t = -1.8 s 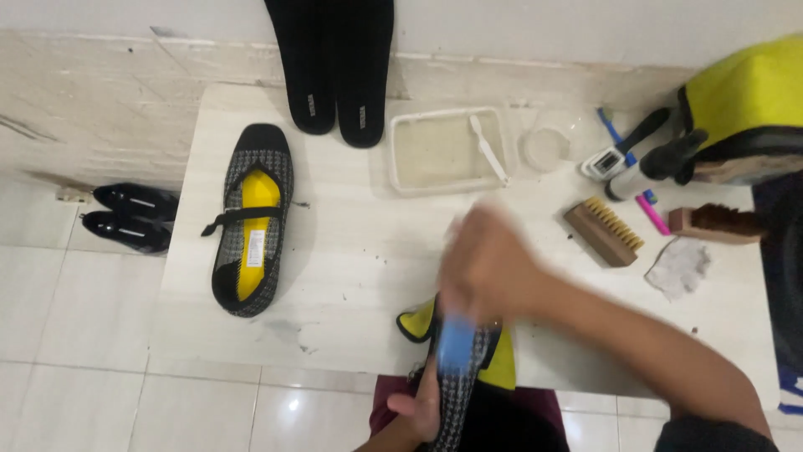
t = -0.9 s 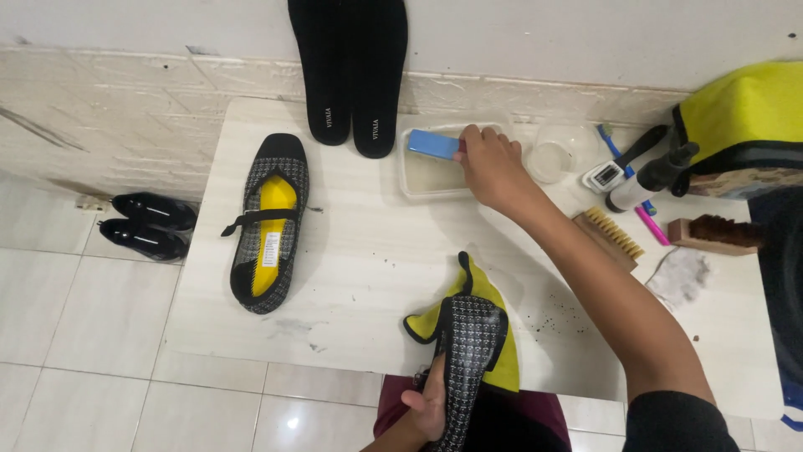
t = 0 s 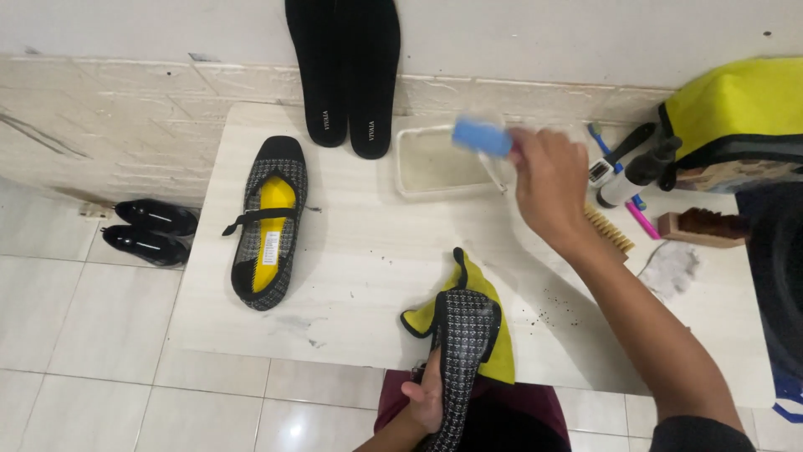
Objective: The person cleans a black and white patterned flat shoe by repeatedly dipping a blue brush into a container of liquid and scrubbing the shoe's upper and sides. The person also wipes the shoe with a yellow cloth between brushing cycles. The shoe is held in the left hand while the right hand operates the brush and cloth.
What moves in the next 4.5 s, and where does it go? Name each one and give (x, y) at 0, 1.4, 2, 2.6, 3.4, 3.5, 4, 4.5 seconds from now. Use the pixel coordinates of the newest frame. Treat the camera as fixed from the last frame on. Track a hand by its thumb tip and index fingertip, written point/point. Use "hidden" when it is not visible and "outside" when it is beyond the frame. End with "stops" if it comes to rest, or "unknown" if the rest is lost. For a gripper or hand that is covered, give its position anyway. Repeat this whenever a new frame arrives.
blue scrubbing brush: (487, 139) (473, 396) (492, 369) (480, 280) (528, 283) (536, 278) (567, 318) (575, 354)
black and white patterned flat shoe: (460, 362) (448, 385) (454, 367) (464, 364) (441, 360) (438, 337) (479, 308) (448, 293)
left hand: (404, 387)/(463, 333) (395, 384)/(472, 339) (396, 384)/(461, 330) (401, 394)/(459, 336) (355, 437)/(444, 340) outside/(437, 333) (410, 362)/(471, 304) (455, 319)/(453, 275)
right hand: (529, 147)/(521, 127) (465, 323)/(479, 333) (488, 321)/(504, 333) (474, 252)/(492, 259) (515, 234)/(531, 258) (533, 227)/(546, 254) (592, 275)/(585, 262) (585, 312)/(594, 293)

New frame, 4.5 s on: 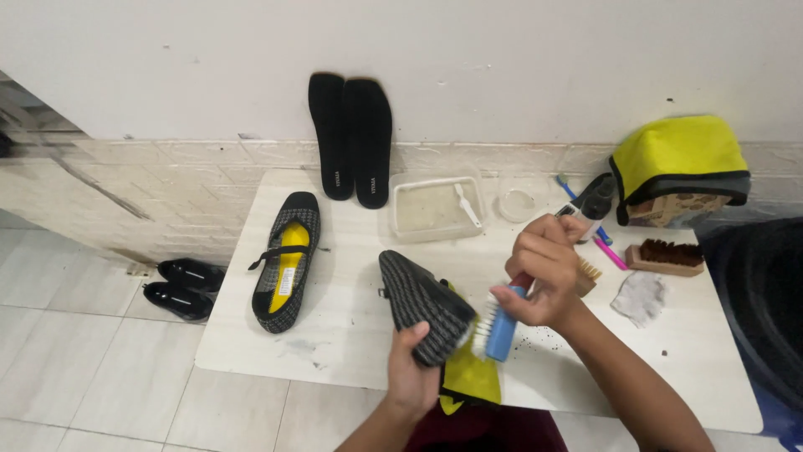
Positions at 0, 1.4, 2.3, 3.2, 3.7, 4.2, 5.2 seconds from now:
blue scrubbing brush: (502, 326) (491, 362) (492, 238) (456, 178) (489, 321) (495, 344) (471, 383)
black and white patterned flat shoe: (424, 305) (428, 313) (404, 308) (397, 302) (410, 303) (420, 310) (435, 310)
left hand: (427, 323)/(431, 293) (442, 347)/(446, 320) (406, 338)/(423, 306) (391, 328)/(414, 297) (411, 331)/(436, 319) (419, 338)/(452, 311) (447, 343)/(445, 372)
right hand: (499, 287)/(520, 284) (513, 321)/(524, 334) (513, 203)/(527, 229) (464, 188)/(478, 182) (517, 294)/(522, 296) (522, 325)/(523, 318) (486, 342)/(505, 351)

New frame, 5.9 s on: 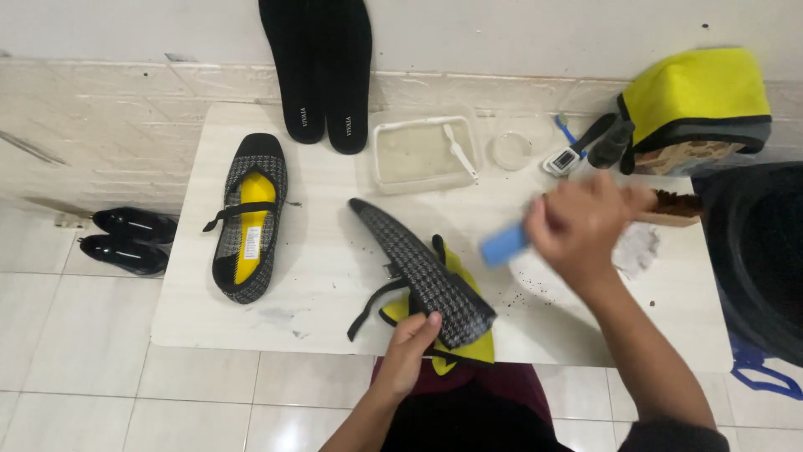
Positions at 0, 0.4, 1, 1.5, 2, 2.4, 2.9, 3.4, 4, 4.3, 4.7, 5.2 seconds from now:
blue scrubbing brush: (507, 244) (425, 150) (489, 214) (537, 115) (521, 138) (536, 126) (465, 367) (481, 312) (470, 332) (466, 325) (443, 380) (480, 300)
black and white patterned flat shoe: (427, 276) (435, 274) (435, 281) (465, 288) (461, 288) (456, 285) (459, 280) (459, 285) (460, 279) (457, 279) (461, 271) (464, 281)
left hand: (438, 315)/(435, 342) (433, 301)/(450, 303) (445, 312)/(450, 317) (456, 319)/(457, 326) (457, 298)/(441, 318) (452, 292)/(431, 314) (456, 293)/(449, 319) (453, 297)/(446, 321) (457, 295)/(451, 320) (458, 292)/(453, 319) (459, 293)/(456, 318) (453, 297)/(473, 307)
right hand: (537, 202)/(546, 224) (435, 152)/(450, 137) (495, 168)/(515, 183) (549, 126)/(570, 121) (539, 140)/(550, 128) (546, 135)/(565, 122) (463, 305)/(490, 316) (474, 288)/(502, 299) (462, 314)/(490, 322) (464, 303)/(481, 308) (444, 310)/(462, 320) (476, 253)/(494, 263)

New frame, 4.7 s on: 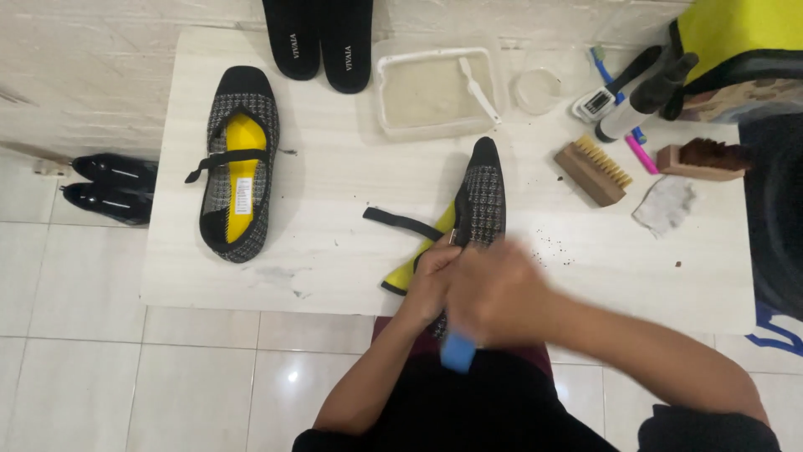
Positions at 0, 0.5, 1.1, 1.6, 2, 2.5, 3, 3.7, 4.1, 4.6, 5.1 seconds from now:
blue scrubbing brush: (459, 349) (501, 263) (470, 76) (483, 52) (533, 212) (504, 324) (510, 292) (512, 341) (504, 323) (515, 337) (528, 367)
black and white patterned flat shoe: (477, 229) (480, 241) (486, 242) (493, 229) (494, 231) (497, 211) (494, 224) (503, 227) (501, 224) (497, 223) (500, 241)
left hand: (474, 253)/(470, 279) (468, 258)/(490, 269) (477, 255)/(473, 280) (479, 253)/(498, 254) (510, 285)/(514, 246) (517, 268)/(526, 239) (522, 280)/(537, 234) (527, 274)/(537, 236) (512, 269)/(527, 231) (513, 270)/(525, 239) (511, 299)/(520, 271)
right hand: (461, 274)/(482, 285) (500, 210)/(520, 222) (469, 76)/(508, 64) (488, 44)/(522, 41) (523, 171)/(556, 184) (491, 259)/(513, 264) (516, 237)/(536, 244) (526, 343)/(547, 333) (502, 342)/(506, 340) (511, 307)/(526, 307) (519, 309)/(537, 318)

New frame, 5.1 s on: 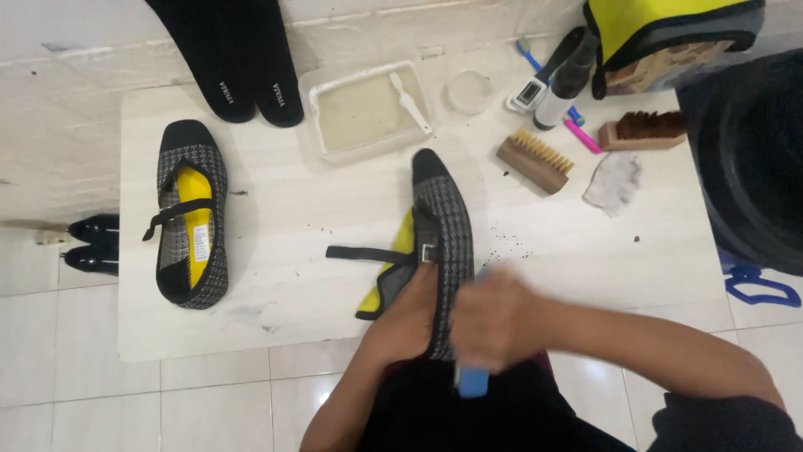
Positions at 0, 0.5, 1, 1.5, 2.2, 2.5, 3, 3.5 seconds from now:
blue scrubbing brush: (473, 377) (455, 277) (446, 378) (465, 289) (460, 375) (446, 155) (373, 106) (413, 148)
left hand: (464, 307)/(470, 277) (454, 321)/(458, 295) (448, 304)/(460, 266) (465, 317)/(474, 284) (448, 310)/(457, 300) (449, 312)/(463, 283) (434, 276)/(440, 236) (445, 259)/(441, 247)
right hand: (457, 320)/(481, 325) (436, 259)/(457, 258) (422, 328)/(446, 326) (469, 252)/(494, 257) (439, 306)/(457, 314) (460, 107)/(483, 126) (391, 97)/(398, 81) (407, 90)/(440, 109)

